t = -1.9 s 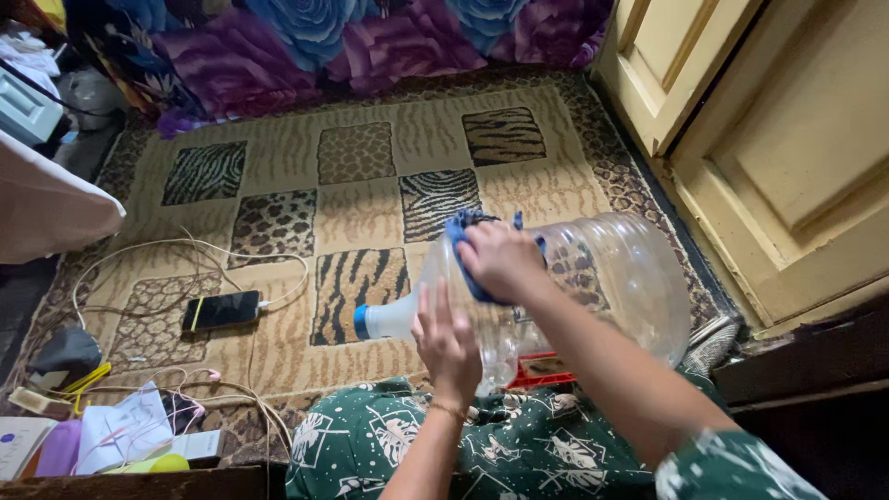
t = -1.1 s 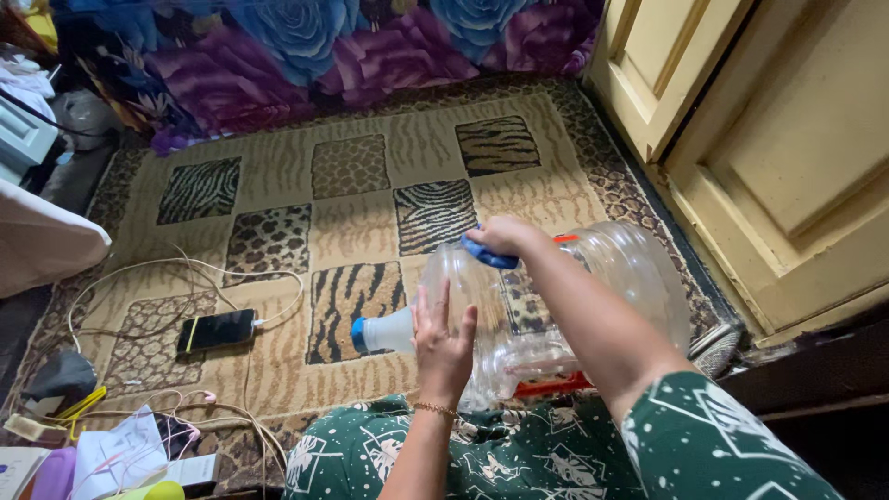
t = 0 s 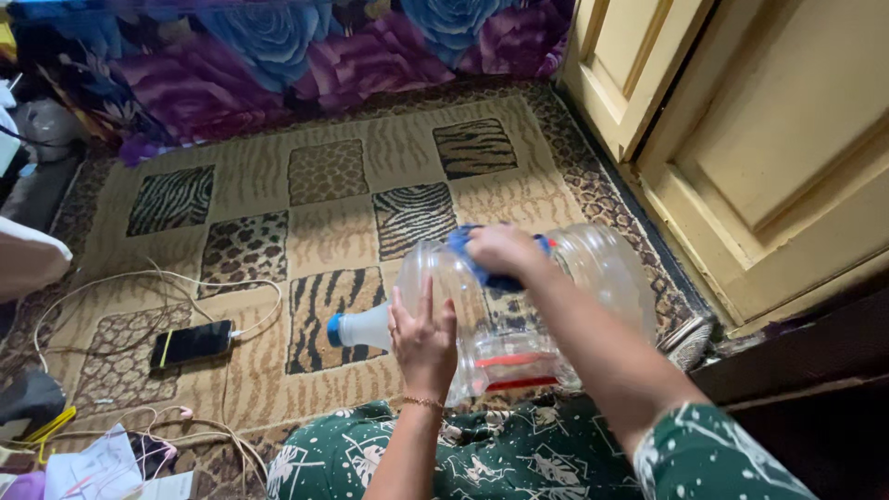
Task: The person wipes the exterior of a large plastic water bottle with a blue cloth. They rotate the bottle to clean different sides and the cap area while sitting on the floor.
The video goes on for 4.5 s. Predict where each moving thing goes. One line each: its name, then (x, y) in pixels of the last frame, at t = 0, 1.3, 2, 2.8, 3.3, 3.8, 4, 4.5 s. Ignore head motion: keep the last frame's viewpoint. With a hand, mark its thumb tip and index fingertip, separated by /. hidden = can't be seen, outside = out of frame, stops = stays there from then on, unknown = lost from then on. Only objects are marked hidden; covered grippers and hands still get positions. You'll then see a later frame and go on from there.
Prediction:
large clear plastic water bottle: (514, 314) (509, 308) (512, 319) (473, 301) (470, 319) (473, 301) (471, 286) (483, 324)
blue cloth: (489, 257) (455, 313) (568, 253) (540, 319) (540, 228) (554, 257) (562, 336) (548, 235)
left hand: (449, 303)/(427, 274) (422, 307)/(407, 290) (446, 305)/(409, 278) (402, 266)/(370, 245) (405, 309)/(378, 275) (493, 256)/(477, 230) (487, 235)/(476, 218) (507, 319)/(499, 286)
right hand: (473, 247)/(472, 248) (445, 345)/(432, 307) (556, 242)/(558, 236) (531, 346)/(515, 331) (524, 223)/(526, 216) (550, 274)/(548, 260) (559, 362)/(546, 352) (529, 232)/(531, 232)

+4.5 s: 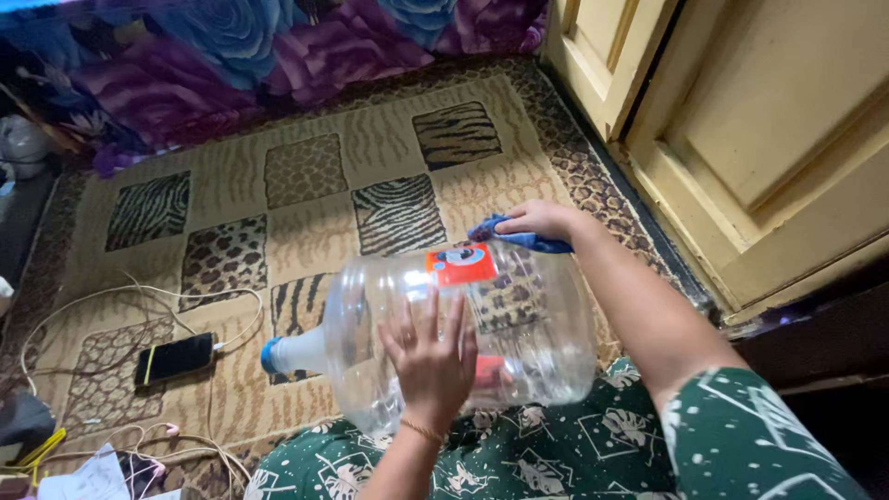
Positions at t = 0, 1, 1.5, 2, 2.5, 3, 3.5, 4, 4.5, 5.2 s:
large clear plastic water bottle: (451, 336) (455, 337) (463, 335) (467, 337) (461, 328) (476, 326) (462, 325) (484, 328) (482, 325) (485, 320)
blue cloth: (520, 235) (500, 246) (476, 342) (443, 258) (446, 379) (421, 260) (496, 371) (503, 245) (488, 380) (433, 258)
left hand: (470, 333)/(460, 298) (482, 400)/(463, 362) (387, 296)/(371, 272) (387, 322)/(375, 292) (381, 285)/(374, 266) (393, 318)/(377, 290) (396, 289)/(379, 268) (417, 353)/(399, 321) (406, 286)/(381, 258) (406, 318)/(395, 285)
right hand: (498, 233)/(503, 232) (480, 237)/(492, 236) (473, 383)/(450, 354) (412, 248)/(423, 248) (442, 420)/(429, 392) (387, 246)/(402, 249) (496, 406)/(484, 388) (474, 223)/(484, 223) (480, 424)/(471, 392) (405, 245)/(420, 249)

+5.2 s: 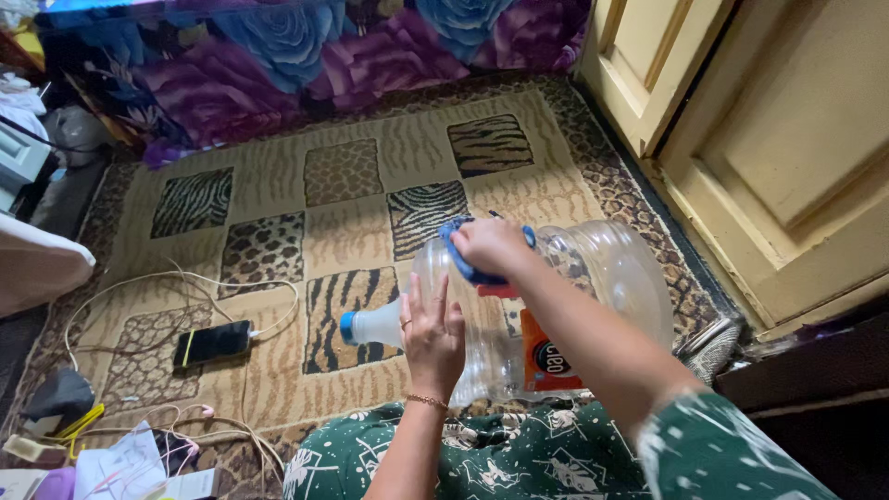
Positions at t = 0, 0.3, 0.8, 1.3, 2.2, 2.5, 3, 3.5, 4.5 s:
blue cloth: (478, 253) (530, 363) (516, 241) (533, 296) (549, 266) (500, 331) (475, 248) (494, 307) (553, 349)
left hand: (454, 306)/(444, 274) (451, 293)/(444, 265) (460, 302)/(442, 272) (459, 280)/(442, 251) (460, 282)/(440, 253) (453, 281)/(447, 254) (445, 294)/(429, 266) (450, 295)/(434, 264) (465, 298)/(447, 265)
right hand: (453, 238)/(465, 243) (516, 406)/(511, 369) (499, 228)/(511, 223) (521, 329)/(513, 299) (527, 281)/(532, 251) (494, 360)/(487, 330) (454, 230)/(463, 236) (486, 333)/(478, 295) (546, 378)/(528, 352)

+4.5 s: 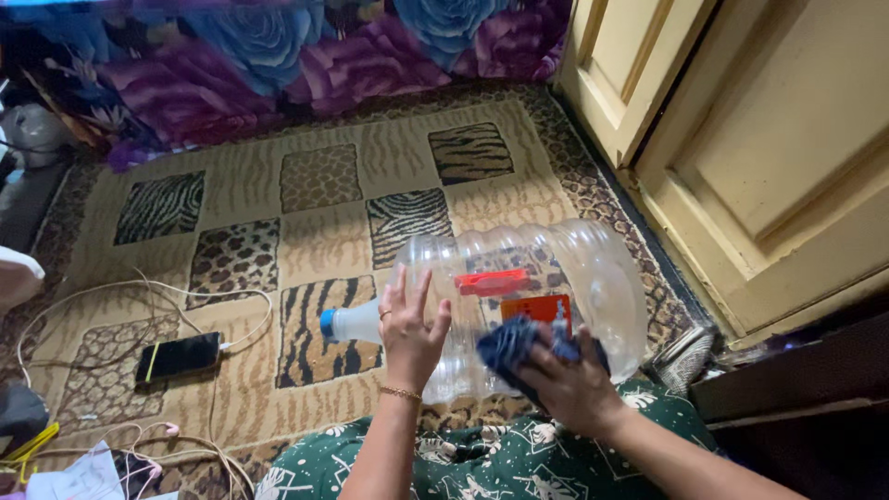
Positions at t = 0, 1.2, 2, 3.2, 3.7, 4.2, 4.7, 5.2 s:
large clear plastic water bottle: (506, 312) (472, 310) (467, 306) (475, 320) (473, 318) (484, 327) (489, 315) (506, 330)
blue cloth: (535, 356) (554, 381) (552, 259) (513, 365) (488, 258) (493, 310) (470, 296) (482, 287)
left hand: (446, 305)/(428, 272) (475, 258)/(460, 237) (471, 254)/(452, 233) (468, 258)/(442, 238) (467, 285)/(439, 258) (398, 268)/(379, 253) (418, 300)/(402, 277) (424, 324)/(413, 298)
right hand: (528, 385)/(510, 359) (547, 398)/(530, 393) (548, 266)/(541, 254) (502, 403)/(494, 371) (472, 240)/(478, 231) (483, 330)/(474, 308) (466, 302)/(464, 278) (452, 277)/(455, 256)

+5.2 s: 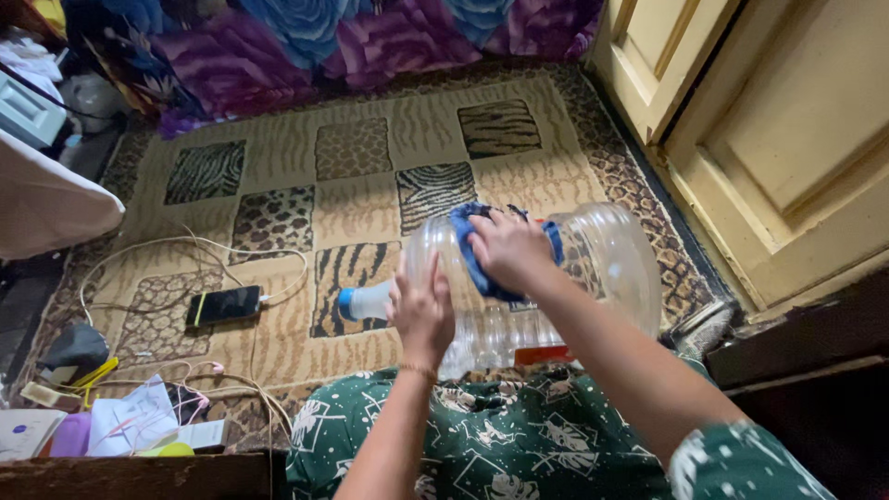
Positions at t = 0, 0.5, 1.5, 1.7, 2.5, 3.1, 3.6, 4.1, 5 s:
large clear plastic water bottle: (521, 292) (523, 287) (517, 280) (519, 283) (519, 278) (512, 278) (508, 283) (512, 273) (510, 281)
blue cloth: (500, 250) (486, 309) (514, 306) (491, 248) (544, 287) (540, 262) (574, 218) (575, 207) (585, 216)
left hand: (443, 282)/(433, 258) (432, 235)/(430, 222) (453, 233)/(439, 210) (452, 243)/(440, 219) (451, 227)/(439, 206) (443, 225)/(431, 208) (446, 235)/(435, 212) (538, 226)/(521, 205) (530, 242)/(512, 216)
right hand: (472, 239)/(475, 220) (468, 327)/(464, 303) (491, 336)/(498, 296) (463, 239)/(477, 234) (517, 317)/(523, 277) (524, 281)/(523, 245) (571, 202)/(573, 197) (571, 184)/(578, 189) (575, 194)/(575, 190)

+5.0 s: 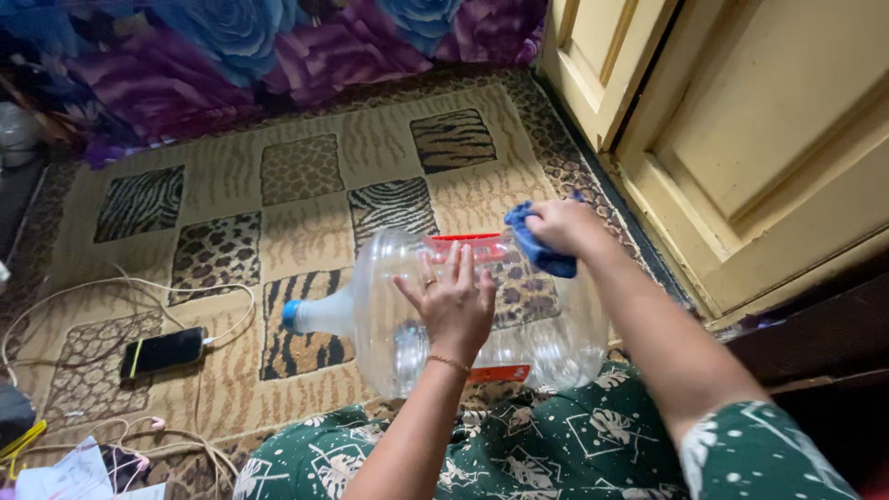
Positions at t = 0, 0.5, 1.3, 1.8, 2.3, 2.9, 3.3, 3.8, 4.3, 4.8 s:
large clear plastic water bottle: (469, 312) (475, 309) (482, 307) (495, 304) (499, 315) (457, 284) (397, 279) (401, 268) (408, 268) (394, 283)
blue cloth: (542, 239) (483, 312) (415, 275) (412, 266) (410, 325) (447, 185) (445, 314) (442, 182) (439, 280) (408, 294)
left hand: (484, 274)/(465, 247) (386, 259)/(369, 242) (372, 334)/(368, 304) (379, 343)/(377, 322) (354, 314)/(371, 322) (345, 210)/(314, 204) (418, 173)/(364, 165) (415, 165)/(359, 160) (424, 166)/(366, 158) (436, 345)/(402, 283)
right hand: (529, 218)/(530, 213) (455, 333)/(448, 304) (398, 278)/(393, 257) (385, 249)/(396, 237) (383, 367)/(376, 347) (412, 170)/(420, 165) (425, 342)/(423, 297) (418, 152)/(413, 155) (413, 288)/(421, 241) (424, 308)/(402, 271)

